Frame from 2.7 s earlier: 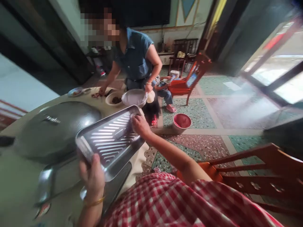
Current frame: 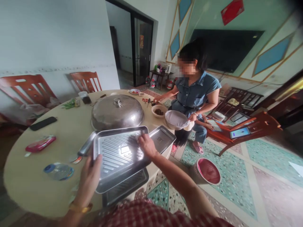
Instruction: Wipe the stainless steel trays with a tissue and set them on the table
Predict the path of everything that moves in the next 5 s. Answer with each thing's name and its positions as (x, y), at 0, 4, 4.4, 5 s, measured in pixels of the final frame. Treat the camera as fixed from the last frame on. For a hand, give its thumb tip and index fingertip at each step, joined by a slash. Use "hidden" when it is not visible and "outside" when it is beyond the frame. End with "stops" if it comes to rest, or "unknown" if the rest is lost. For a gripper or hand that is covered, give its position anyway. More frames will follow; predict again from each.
ribbed stainless steel tray: (121, 156) (162, 169) (166, 170) (171, 171)
crumpled white tissue: (139, 137) (199, 166) (183, 159) (164, 151)
left hand: (103, 153)/(97, 145) (147, 156)/(146, 152) unknown
right hand: (140, 141)/(138, 139) (199, 163)/(196, 165) (153, 154)/(151, 153) (163, 153)/(164, 147)

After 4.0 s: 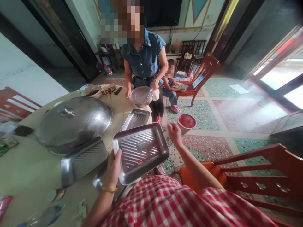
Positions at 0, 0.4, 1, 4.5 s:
ribbed stainless steel tray: (141, 150) (144, 149) (148, 147) (145, 164)
crumpled white tissue: (169, 128) (155, 131) (135, 135) (139, 179)
right hand: (168, 125)/(167, 128) (126, 144)/(124, 144) (135, 137)/(134, 132) (141, 180)/(142, 181)

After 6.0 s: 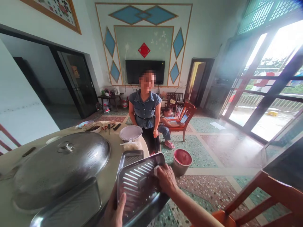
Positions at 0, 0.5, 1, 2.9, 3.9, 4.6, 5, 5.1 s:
ribbed stainless steel tray: (141, 188) (147, 182) (153, 176) hidden hidden hidden hidden hidden
crumpled white tissue: (157, 170) (132, 193) (131, 179) hidden hidden hidden hidden hidden
right hand: (161, 174)/(158, 176) (135, 201)/(135, 203) (132, 187)/(131, 191) unknown

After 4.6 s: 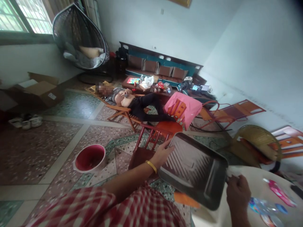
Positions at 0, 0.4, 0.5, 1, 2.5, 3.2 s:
ribbed stainless steel tray: (193, 170) (184, 147) (178, 141) (187, 171) (182, 161) (177, 153)
crumpled white tissue: (232, 175) (208, 178) (200, 179) (183, 147) hidden (185, 163)
left hand: (175, 145)/(175, 138) (164, 135)/(164, 132) (162, 134)/(159, 128) (178, 161)/(177, 149) (172, 155)/(171, 146) (169, 142)/(166, 134)

